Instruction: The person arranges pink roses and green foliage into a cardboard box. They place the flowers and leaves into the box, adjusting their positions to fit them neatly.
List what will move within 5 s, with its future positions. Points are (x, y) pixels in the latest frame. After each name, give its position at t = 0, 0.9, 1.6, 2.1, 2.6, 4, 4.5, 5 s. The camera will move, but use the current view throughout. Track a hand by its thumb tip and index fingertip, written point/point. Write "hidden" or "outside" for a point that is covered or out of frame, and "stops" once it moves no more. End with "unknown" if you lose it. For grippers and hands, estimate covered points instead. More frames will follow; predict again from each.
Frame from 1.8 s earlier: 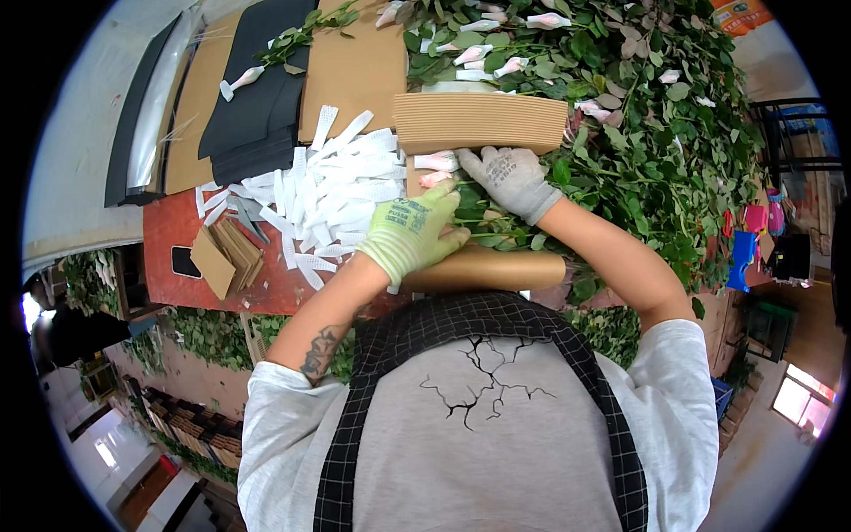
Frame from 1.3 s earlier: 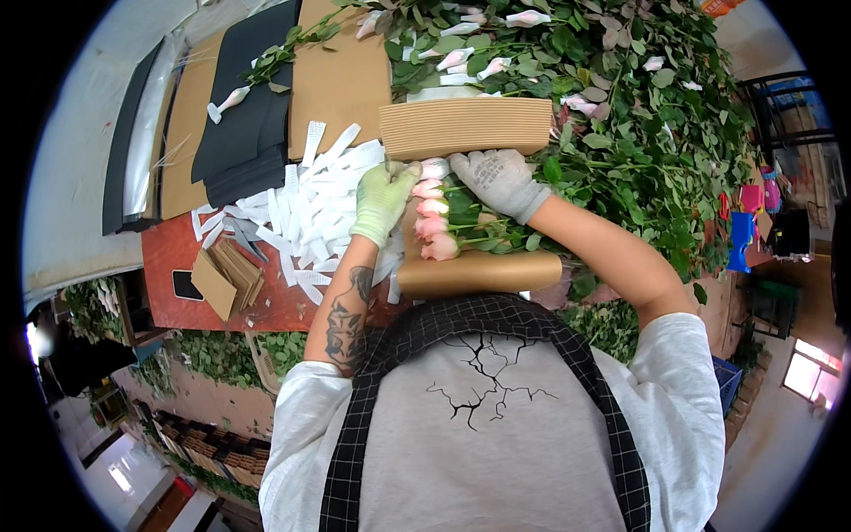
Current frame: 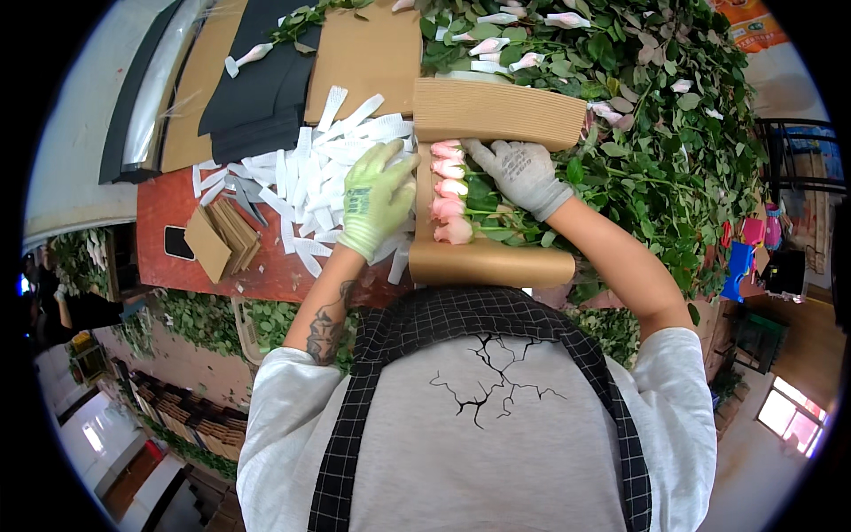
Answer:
left hand: (413, 186)/(416, 151) (421, 204)/(428, 162) (425, 217)/(453, 217) (461, 268)/(455, 232) (441, 241)/(445, 209) (469, 274)/(462, 236) (462, 277)/(447, 243) (473, 261)/(455, 230)
right hand: (492, 160)/(468, 137) (498, 164)/(469, 141) (478, 240)/(493, 233) (481, 218)/(485, 206) (483, 197)/(485, 188) (481, 220)/(473, 204) (480, 219)/(477, 207) (477, 198)/(480, 191)

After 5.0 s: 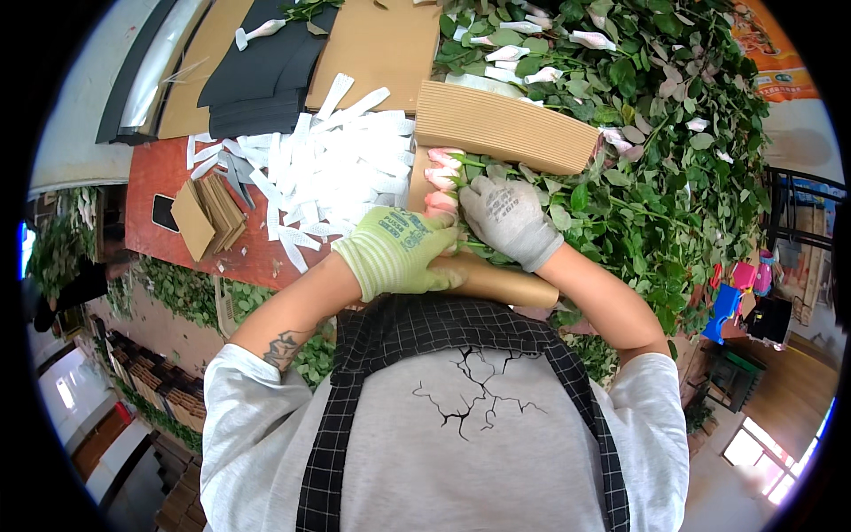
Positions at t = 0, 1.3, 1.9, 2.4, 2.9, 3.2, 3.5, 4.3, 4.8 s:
corrugated cardboard sheet: hidden hidden hidden (450, 288) (458, 282) (473, 240) (473, 209) (467, 193) (466, 195)
left hand: (457, 277)/(443, 242) (309, 127)/(309, 106) (352, 130)/(351, 125) (390, 290)/(390, 328) (412, 186)/(425, 167) (410, 179)/(425, 162) (422, 208)/(412, 202) (463, 283)/(461, 270) (242, 194)/(252, 166)
right hand: (470, 210)/(474, 203) (530, 212)/(527, 191) (569, 274)/(573, 247) (502, 341)/(492, 294) (523, 320)/(510, 290) (539, 239)/(538, 217) (529, 201)/(532, 179) (468, 217)/(454, 177) (474, 219)/(461, 174)

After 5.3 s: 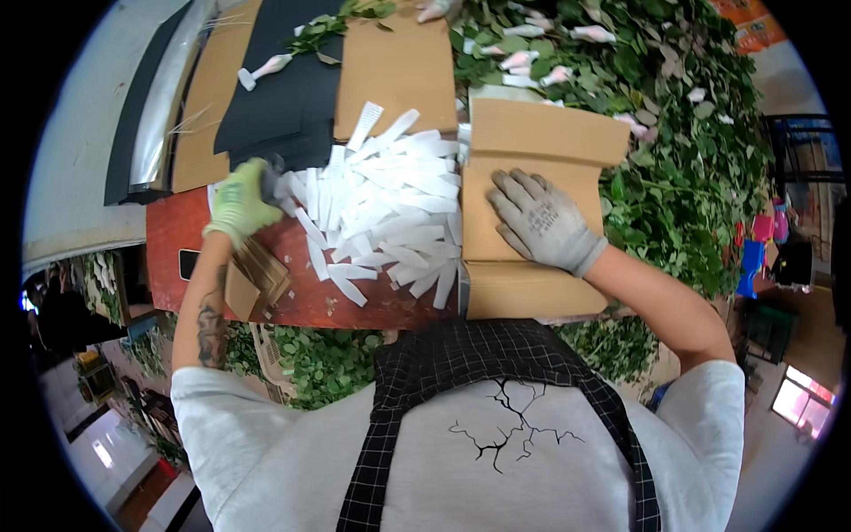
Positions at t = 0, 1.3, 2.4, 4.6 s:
corrugated cardboard sheet: (519, 213) (519, 220) (523, 211) (557, 219)
small cardboard piece: (241, 290) (241, 290) (193, 281) (519, 214)
bundle of grey strips: (273, 181) (417, 137) (289, 212) (289, 212)
left hand: (273, 210)/(265, 171) (409, 123)/(386, 109) (228, 282)/(187, 305) (524, 276)/(525, 242)
right hand: (502, 228)/(498, 194) (500, 231)/(490, 194) (513, 227)/(501, 188) (672, 109)/(670, 106)

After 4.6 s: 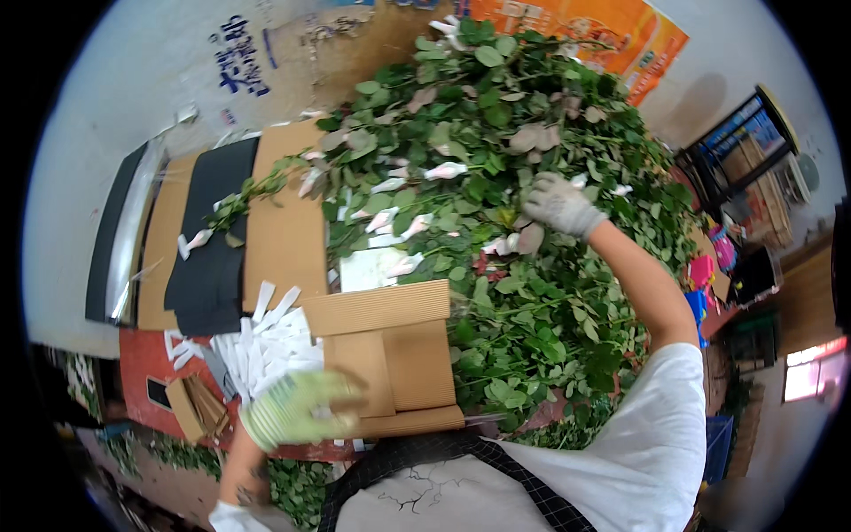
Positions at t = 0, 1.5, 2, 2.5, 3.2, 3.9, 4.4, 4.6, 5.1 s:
bunch of leafy netted roses: (512, 242) (493, 235) (567, 211) (548, 163) (554, 165) (748, 204) hidden hidden hidden
left hand: (356, 426)/(359, 399) (413, 166)/(420, 157) (413, 209)/(418, 184) (521, 217)/(513, 210) (553, 192)/(558, 176) (453, 173)/(473, 158) (474, 197)/(483, 169) (490, 201)/(490, 178) (559, 87)/(460, 20)
right hand: (536, 211)/(534, 208) (526, 241)/(516, 221) (585, 200)/(581, 184) (573, 170)/(569, 150) (560, 188)/(571, 159) (760, 194)/(756, 199) unknown

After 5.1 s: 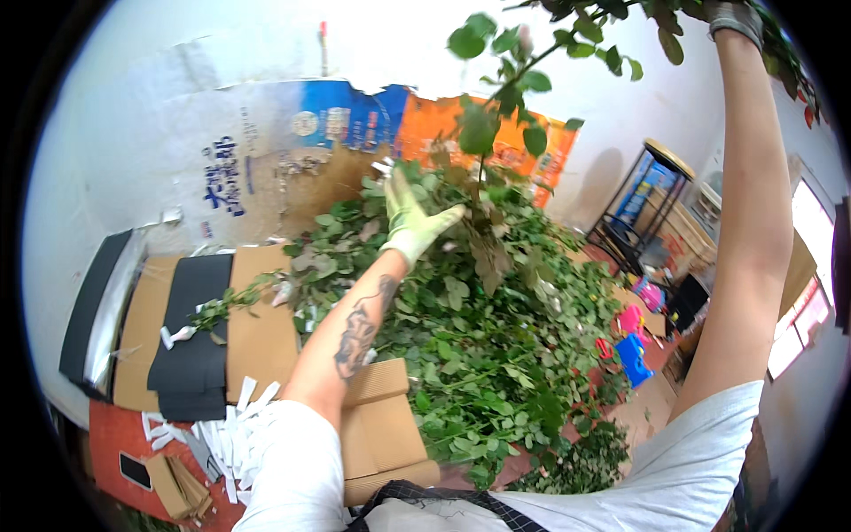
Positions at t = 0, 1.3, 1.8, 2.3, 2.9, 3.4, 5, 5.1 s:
bunch of leafy netted roses: (665, 16) hidden hidden (616, 168) (392, 433) (385, 438) (410, 432) (405, 433)
left hand: (461, 209)/(394, 167) (462, 249)/(458, 236) (337, 213)/(330, 210) (268, 211)/(279, 210) (325, 439)/(323, 404) (299, 445)/(289, 419) (364, 441)/(374, 414) (365, 439)/(370, 406)

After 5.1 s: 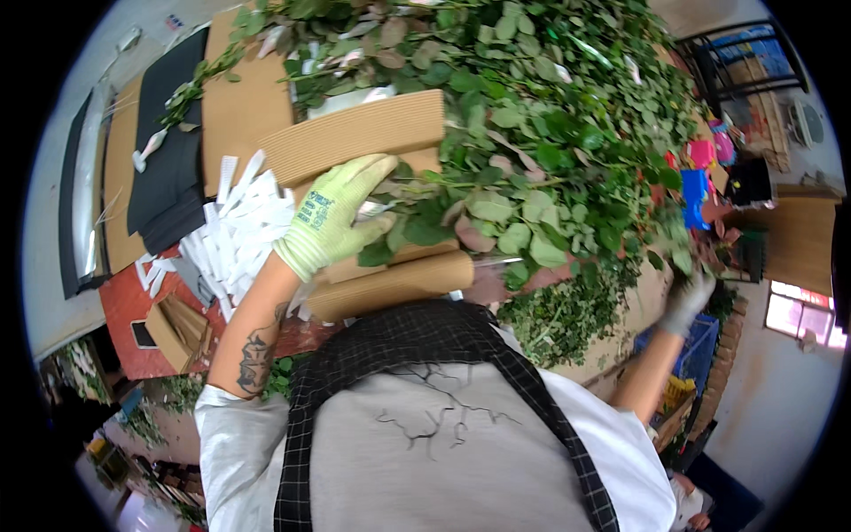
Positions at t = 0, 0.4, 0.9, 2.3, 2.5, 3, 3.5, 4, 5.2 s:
bunch of leafy netted roses: (439, 206) (418, 203) (419, 199) (408, 220) (425, 202) (422, 184) stops
pink rose with pale leaves: hidden hidden (374, 173) (387, 164) (373, 3) hidden hidden hidden hidden
pink rose: hidden hidden hidden hidden hidden (340, 256) (348, 269) (356, 261) (358, 264)
white net sleeve: hidden hidden hidden hidden hidden (329, 258) (342, 269) (347, 262) hidden
left hand: (382, 215)/(393, 164) (367, 222)/(355, 183) (357, 210)/(351, 183) (346, 245)/(352, 209) (355, 234)/(356, 199) (318, 272)/(324, 243) (324, 273)/(333, 265) (332, 270)/(331, 264) (332, 252)/(336, 227)
right hand: (690, 258)/(697, 247) (451, 210)/(437, 174) (436, 175)/(420, 155) (423, 158)/(420, 143) (482, 4)/outside (407, 245)/(397, 236) (401, 263)/(397, 256) (387, 256)/(375, 248) (404, 254)/(374, 243)

